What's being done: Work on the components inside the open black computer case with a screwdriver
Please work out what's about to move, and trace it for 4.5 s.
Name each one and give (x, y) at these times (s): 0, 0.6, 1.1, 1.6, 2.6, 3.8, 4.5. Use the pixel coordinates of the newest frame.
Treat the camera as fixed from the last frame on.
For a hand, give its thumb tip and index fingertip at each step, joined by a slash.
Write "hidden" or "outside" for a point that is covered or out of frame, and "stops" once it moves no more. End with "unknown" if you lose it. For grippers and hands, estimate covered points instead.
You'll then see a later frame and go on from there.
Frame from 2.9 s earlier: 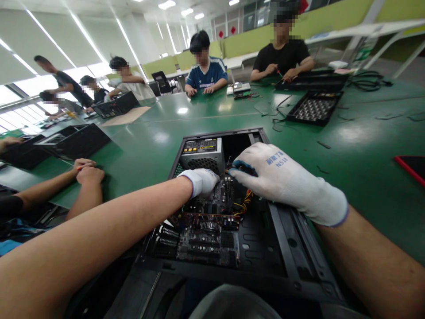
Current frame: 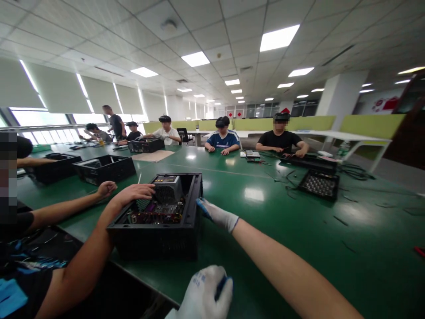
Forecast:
open black computer case with dark motherboard: (159, 215) (115, 200) stops
left hand: (228, 287)/(227, 277) (229, 265)/(228, 268) (257, 257)/(251, 259) (257, 251)/(253, 256) stops
right hand: (192, 204)/(191, 196) (250, 245)/(251, 229) (272, 256)/(267, 242) (271, 258)/(267, 244) stops

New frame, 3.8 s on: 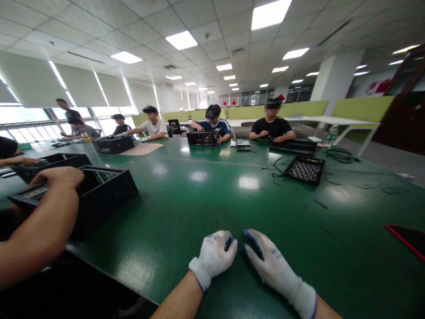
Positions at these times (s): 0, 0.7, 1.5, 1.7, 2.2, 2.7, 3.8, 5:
open black computer case with blue motherboard: (203, 138) (203, 138) (203, 138) (203, 138) (203, 138) (203, 138) (203, 138) (205, 157)
left hand: (234, 240)/(230, 247) (235, 241)/(231, 247) (234, 241)/(230, 247) (234, 241)/(230, 247) (234, 241)/(230, 247) (234, 241)/(230, 247) (232, 238)/(231, 243) (205, 164)/(202, 160)

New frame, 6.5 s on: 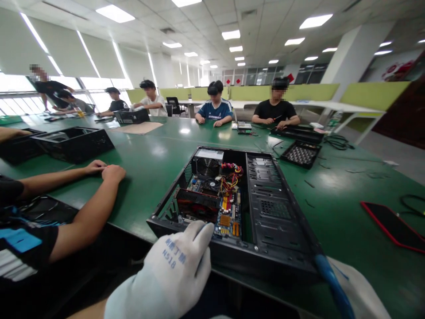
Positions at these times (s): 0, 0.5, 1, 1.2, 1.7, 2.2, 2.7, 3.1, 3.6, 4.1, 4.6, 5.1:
open black computer case with blue motherboard: (236, 208) (242, 220) (244, 225) (241, 228) stops
black CPU cooler fan: (212, 185) (212, 185) (212, 185) (212, 185) (219, 195) (222, 190) (233, 189) stops
left hand: (204, 246)/(214, 227) (205, 281)/(221, 257) (205, 247)/(210, 243) (203, 245)/(206, 243) (205, 244)/(208, 239) (207, 243)/(208, 241) (204, 244)/(209, 238) (209, 218)/(212, 218) (221, 204)/(221, 197) (222, 208)/(222, 199) (218, 207)/(221, 200) (218, 207)/(221, 199)

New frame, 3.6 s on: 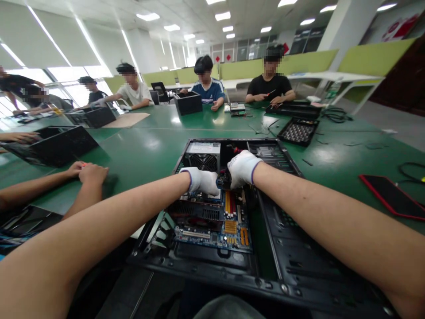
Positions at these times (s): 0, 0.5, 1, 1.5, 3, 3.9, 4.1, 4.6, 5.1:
right hand: (231, 190)/(232, 176) (231, 188)/(231, 177) (233, 189)/(231, 177) (232, 191)/(232, 179) (230, 190)/(231, 178) (227, 188)/(230, 176) (223, 185)/(229, 177) (226, 188)/(230, 178) (230, 190)/(230, 177)

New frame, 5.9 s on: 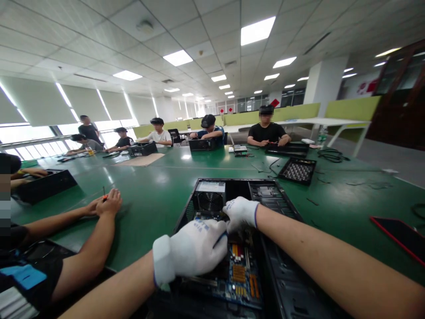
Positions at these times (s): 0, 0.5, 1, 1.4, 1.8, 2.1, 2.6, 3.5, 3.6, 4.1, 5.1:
open black computer case with blue motherboard: (242, 253) (229, 245) (211, 239) (165, 221) (143, 214) (118, 202) stops
black CPU cooler fan: (232, 229) (217, 223) (217, 223) hidden hidden hidden hidden hidden hidden hidden hidden
left hand: (225, 239)/(224, 242) (205, 295)/(212, 293) (183, 267)/(190, 266) (146, 249)/(154, 242) (178, 266)/(186, 258) (187, 261)/(194, 256) (232, 237)/(234, 238) (232, 232)/(236, 232) (232, 232)/(235, 232) (232, 232)/(235, 232) (219, 204)/(219, 195)

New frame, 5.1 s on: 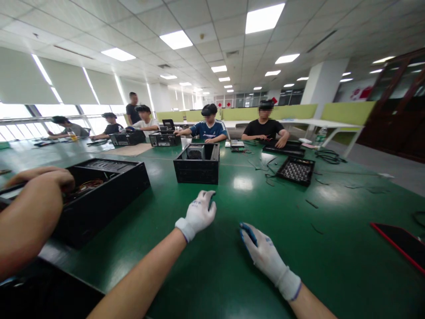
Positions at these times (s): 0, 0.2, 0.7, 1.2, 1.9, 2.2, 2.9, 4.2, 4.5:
open black computer case with green RAM stick: (198, 163) (198, 162) (199, 162) (204, 183) (238, 267) stops
CPU cooler with blue fan: hidden hidden hidden hidden (210, 238) (213, 235) hidden (239, 232) (239, 231)
left hand: (214, 203)/(214, 193) (205, 178)/(204, 166) (203, 167)/(201, 162) (207, 190)/(207, 183) outside outside unknown
right hand: (243, 232)/(240, 225) (243, 232)/(241, 225) (242, 231)/(240, 226) (250, 226)/(245, 222) (223, 261)/(226, 242) (223, 256)/(224, 246) unknown

